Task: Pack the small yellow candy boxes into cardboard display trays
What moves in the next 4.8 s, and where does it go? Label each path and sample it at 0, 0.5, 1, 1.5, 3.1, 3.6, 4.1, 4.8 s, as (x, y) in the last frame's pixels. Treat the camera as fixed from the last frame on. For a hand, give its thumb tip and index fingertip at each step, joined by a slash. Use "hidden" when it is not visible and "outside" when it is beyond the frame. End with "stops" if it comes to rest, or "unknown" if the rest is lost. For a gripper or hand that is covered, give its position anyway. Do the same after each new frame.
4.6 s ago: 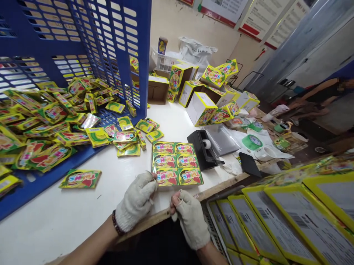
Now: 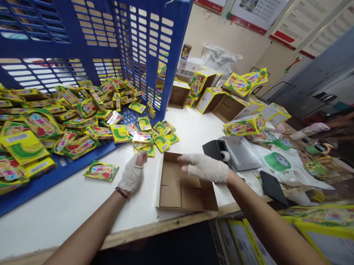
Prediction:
stack of yellow candy boxes: (143, 138) (143, 138) (138, 143) (139, 139) (92, 163) (76, 196) (74, 228) (81, 222)
left hand: (141, 154)/(148, 155) (139, 147)/(141, 140) (137, 151)/(132, 141) (143, 140)/(143, 131) (70, 170)/(79, 170) (67, 184)/(92, 175) unknown
right hand: (180, 173)/(176, 166) (173, 186)/(170, 188) (163, 148)/(164, 143) (148, 140)/(139, 130) (96, 165)/(102, 157) (81, 205)/(95, 181) (106, 232)/(90, 196) (108, 224)/(105, 220)

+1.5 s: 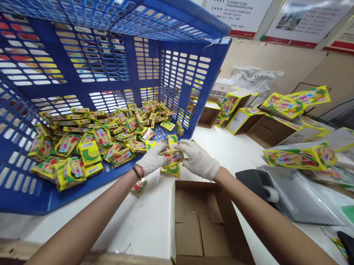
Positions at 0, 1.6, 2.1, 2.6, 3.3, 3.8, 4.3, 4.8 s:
stack of yellow candy boxes: (171, 157) (136, 177) (119, 204) (114, 236) (120, 231) (198, 242) (196, 248) (196, 248)
handful of yellow candy boxes: hidden hidden hidden hidden hidden (139, 216) (156, 216) (183, 217)
left hand: (174, 159)/(174, 148) (115, 176)/(120, 177) (111, 188)/(128, 185) unknown
right hand: (179, 158)/(172, 148) (137, 178)/(139, 169) (119, 213)/(131, 190) (133, 249)/(125, 205) (135, 239)/(133, 234) (208, 239)/(206, 233) (188, 206)/(183, 192) (198, 205)/(191, 188)

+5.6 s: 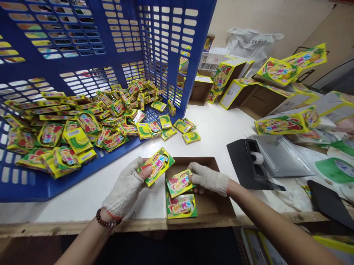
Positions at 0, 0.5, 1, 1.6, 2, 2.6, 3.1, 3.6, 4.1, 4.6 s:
handful of yellow candy boxes: (156, 166) (159, 163) (156, 159) (198, 154) (180, 179) (177, 184) (177, 184) hidden hidden hidden
small yellow candy box: (181, 183) (180, 166) (177, 167) (174, 169) (174, 169) (174, 169) (174, 169) hidden hidden hidden
small yellow candy box: (191, 137) (191, 137) (191, 137) (191, 137) (191, 137) (188, 136) (196, 129) (179, 165) (171, 169) (171, 169)
left hand: (153, 166)/(153, 165) (159, 164)/(158, 161) (156, 160)/(155, 157) (187, 189)/(182, 184) (190, 207)/(183, 207) (148, 143)/(151, 135) (142, 146)/(144, 145) (180, 186)/(177, 186) (182, 213)/(180, 208) (176, 193)/(175, 192)
right hand: (190, 177)/(190, 175) (190, 164)/(188, 158) (177, 174)/(174, 174) (205, 155)/(203, 146) (188, 176)/(183, 170) (189, 141)/(185, 141) (193, 136)/(191, 119) (184, 171)/(178, 167) (190, 186)/(182, 173) (179, 182)/(182, 168)

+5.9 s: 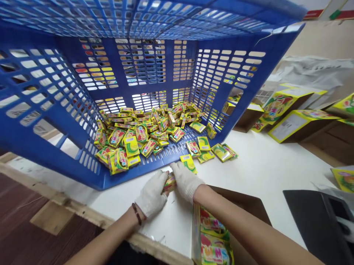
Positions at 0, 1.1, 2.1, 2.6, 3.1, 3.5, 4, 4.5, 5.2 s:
stack of yellow candy boxes: (170, 183) outside outside stops
stack of yellow candy boxes: hidden hidden (196, 155) (199, 156) (205, 157) (253, 225) (238, 232) (246, 232) (246, 232)
small yellow candy box: hidden hidden hidden hidden hidden (210, 155) (210, 155) (210, 152) (202, 169)
small yellow candy box: hidden (223, 151) (223, 151) (223, 151) (223, 151) (223, 151) (223, 151) (221, 150) (222, 167)
left hand: (166, 188)/(168, 174) outside/(205, 264) (189, 159)/(192, 159) (195, 150)/(196, 154) unknown
right hand: (176, 182)/(170, 170) (242, 257)/(249, 256) (214, 174)/(212, 172) (200, 158)/(203, 157) (202, 163)/(201, 160) (253, 227)/(239, 215) (249, 243)/(233, 226) (227, 153)/(228, 150) (227, 173)/(225, 165)

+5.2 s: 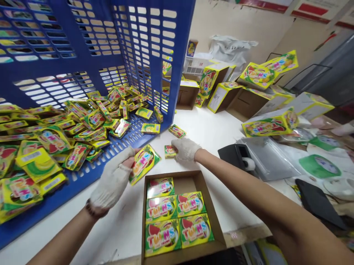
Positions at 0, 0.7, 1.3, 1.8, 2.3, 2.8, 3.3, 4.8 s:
small yellow candy box: (144, 163) (182, 261) (188, 261) (186, 185) stops
small yellow candy box: (171, 152) (181, 185) (180, 189) hidden hidden hidden hidden hidden
small yellow candy box: (177, 131) (177, 131) (177, 131) (177, 131) (177, 131) (177, 131) (175, 139) (189, 219)
small yellow candy box: (150, 128) (150, 128) (150, 128) (150, 128) (150, 128) (150, 128) (154, 127) (158, 212)
left hand: (137, 156)/(143, 153) (181, 231)/(181, 230) (187, 228)/(183, 233) (181, 185)/(180, 186) (176, 190)/(179, 188) (198, 208)/(192, 194) (155, 137)/(157, 125) (166, 253)/(171, 240)
right hand: (176, 155)/(174, 148) (189, 189)/(185, 187) (188, 202)/(177, 191) (197, 180)/(189, 175) (194, 179)/(193, 180) (190, 149)/(186, 147) (176, 143)/(176, 140) (195, 225)/(191, 222)

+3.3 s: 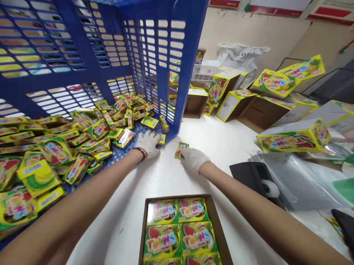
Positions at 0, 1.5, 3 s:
small yellow candy box: (181, 151) (197, 258) hidden
small yellow candy box: (159, 138) (159, 248) hidden
left hand: (160, 149)/(162, 135) outside outside
right hand: (183, 156)/(183, 152) outside/(199, 261) outside/(200, 254)

